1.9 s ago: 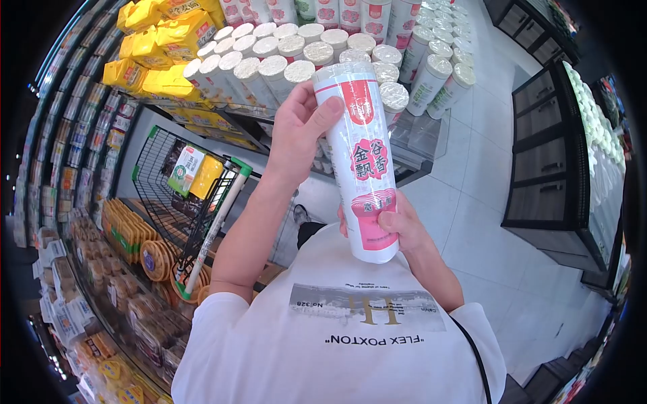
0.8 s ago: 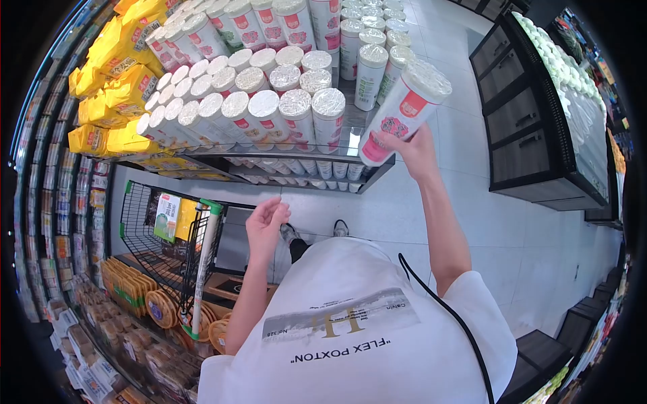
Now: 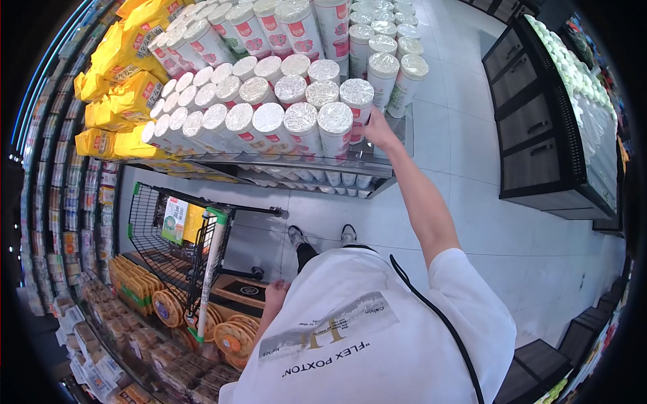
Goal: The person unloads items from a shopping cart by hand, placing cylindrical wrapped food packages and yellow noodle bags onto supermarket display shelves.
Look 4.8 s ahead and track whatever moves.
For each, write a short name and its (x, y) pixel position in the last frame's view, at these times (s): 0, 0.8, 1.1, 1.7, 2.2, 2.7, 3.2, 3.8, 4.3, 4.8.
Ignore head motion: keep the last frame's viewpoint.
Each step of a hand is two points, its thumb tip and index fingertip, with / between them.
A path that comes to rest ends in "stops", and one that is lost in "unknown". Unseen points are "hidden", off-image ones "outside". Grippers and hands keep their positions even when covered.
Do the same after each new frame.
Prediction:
white and pink cylindrical noodle package: (355, 109) (372, 126) (368, 135) (369, 141) (369, 141) (369, 141) hidden hidden hidden hidden
black wire shopping cart with green trim: (177, 237) (177, 237) (177, 237) (177, 237) (177, 237) (171, 240) (172, 238) (165, 236) (152, 232) (142, 225)
slim white noodle pack with orange end: hidden hidden hidden hidden (213, 232) (213, 232) (232, 224) (198, 215) stops
left hand: (289, 284)/(283, 282) (288, 287)/(283, 286) (289, 280)/(284, 277) (291, 283)/(284, 282) (253, 265)/(249, 263) (193, 256)/(192, 254) (214, 242)/(211, 241) (199, 253)/(203, 255) (157, 266)/(160, 268) (143, 253)/(142, 256)
right hand: (348, 132)/(350, 103) (363, 150)/(364, 124) (358, 160)/(361, 132) (357, 160)/(370, 137) (297, 219)/(300, 212) (200, 239)/(200, 237) (203, 235)/(202, 235) (188, 229)/(188, 229) (167, 218)/(170, 216) (148, 212)/(153, 209)

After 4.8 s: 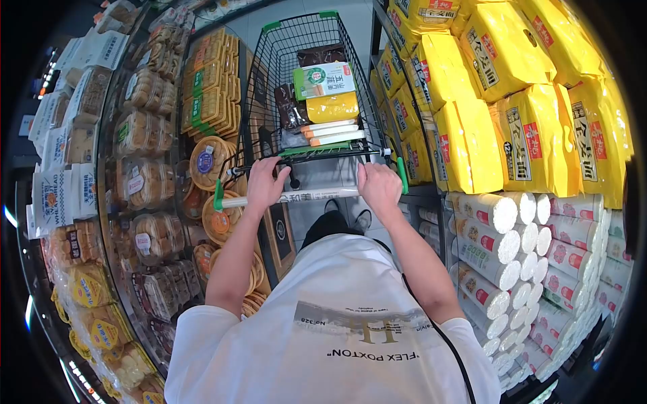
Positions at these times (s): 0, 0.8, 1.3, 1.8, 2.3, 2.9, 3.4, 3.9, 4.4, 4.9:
black wire shopping cart with green trim: (311, 101) (299, 53) (299, 43) (297, 36) (298, 35) (298, 37) (297, 35) (293, 32) (296, 33) (299, 36)
bunch of green and white noodle packs: (323, 80) (323, 80) (332, 71) (332, 67) (334, 68) (327, 74) (323, 76) (286, 51) (291, 30) (286, 44)
left hand: (287, 169)/(278, 158) (291, 71)/(284, 67) (305, 54)/(296, 52) (308, 50)/(295, 38) (310, 51)/(310, 35) (305, 54)/(308, 41) (305, 56)/(301, 52) (276, 38)/(275, 40) (286, 21)/(279, 26) (282, 32)/(275, 33)
right hand: (361, 167)/(369, 175) (345, 112)/(354, 114) (333, 96)/(343, 97) (323, 92)/(332, 93) (321, 94)/(330, 95) (330, 102)/(336, 101) (330, 102)/(335, 101) (326, 99)/(330, 99) stops

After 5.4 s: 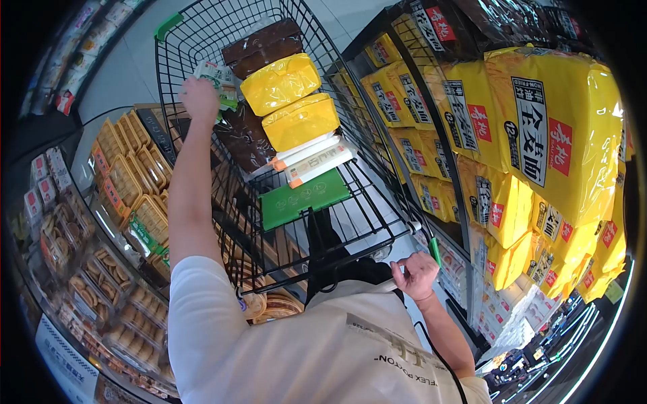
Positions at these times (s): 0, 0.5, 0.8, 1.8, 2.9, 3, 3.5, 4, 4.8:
black wire shopping cart with green trim: (278, 136) (291, 137) (303, 135) (352, 252) stops
yellow noodle bag: (300, 121) (300, 121) (316, 120) outside (494, 380) (495, 383) (488, 382) (485, 382) (504, 394)
left hand: (208, 88)/(201, 81) (306, 128)/(300, 121) (312, 121)/(300, 118) (487, 395)/(478, 392) (491, 361)/(503, 329) (475, 374)/(485, 333) (450, 348)/(459, 314) (436, 349)/(456, 312) outside/(512, 400)
right hand: (393, 263)/(403, 268) (397, 259)/(407, 265) (398, 259)/(409, 264) (439, 319)/(506, 279) (467, 349)/(466, 325) (472, 353)/(474, 325) (473, 379)/(502, 334) (467, 383)/(496, 357) (487, 347)/(475, 335)

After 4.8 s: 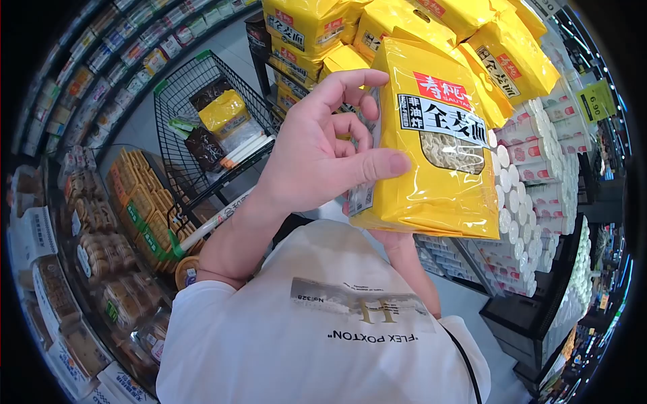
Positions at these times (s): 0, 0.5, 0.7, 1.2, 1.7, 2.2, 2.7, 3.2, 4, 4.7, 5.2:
black wire shopping cart with green trim: (212, 131) (212, 131) (212, 131) (212, 131) (212, 131) (212, 131) (212, 131) (205, 113) (225, 86) (239, 112) (239, 112)
yellow noodle bag: (430, 141) (395, 121) (395, 123) (371, 92) (373, 45) (370, 47) (362, 50) stops
left hand: (403, 163)/(384, 83) (332, 84)/(338, 61) (324, 148)/(315, 72) (324, 121)/(331, 82) (332, 55)/(323, 33) (349, 70)/(341, 71) (316, 100)/(314, 103) (222, 141)/(218, 143) (212, 119)/(208, 118) (210, 102)/(207, 101) (193, 84)/(186, 90)
right hand: (415, 183)/(371, 168) (433, 176)/(394, 151) (421, 186)/(408, 155) (369, 159)/(431, 114) (371, 92)/(425, 70) (367, 98)/(416, 75) (334, 151)/(348, 124) (273, 152)/(280, 150) (265, 127)/(271, 117) (182, 85)/(182, 68) (265, 152)/(276, 126)

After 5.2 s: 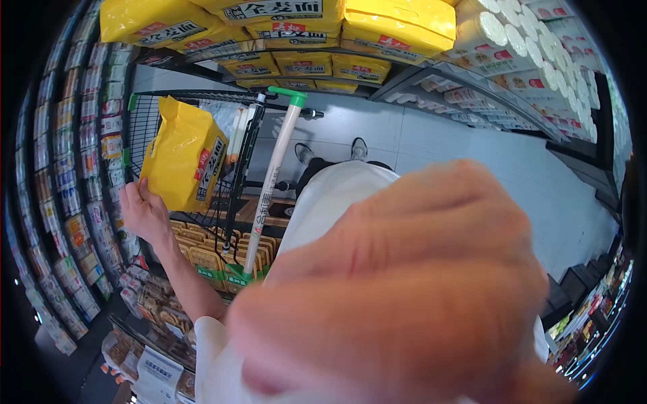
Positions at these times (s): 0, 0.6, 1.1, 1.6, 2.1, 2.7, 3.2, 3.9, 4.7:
yellow noodle bag: (185, 155) (331, 124) (388, 99) (416, 60) (424, 56) (398, 57) (412, 152) (441, 34) outside
right hand: (275, 313)/(256, 317) (401, 205)/(378, 97) (459, 162)/(415, 118) (489, 121)/(450, 88) (496, 113)/(456, 82) (524, 112)/(476, 52) (450, 136)/(477, 66) (460, 78)/(469, 59) (449, 44)/(485, 18)

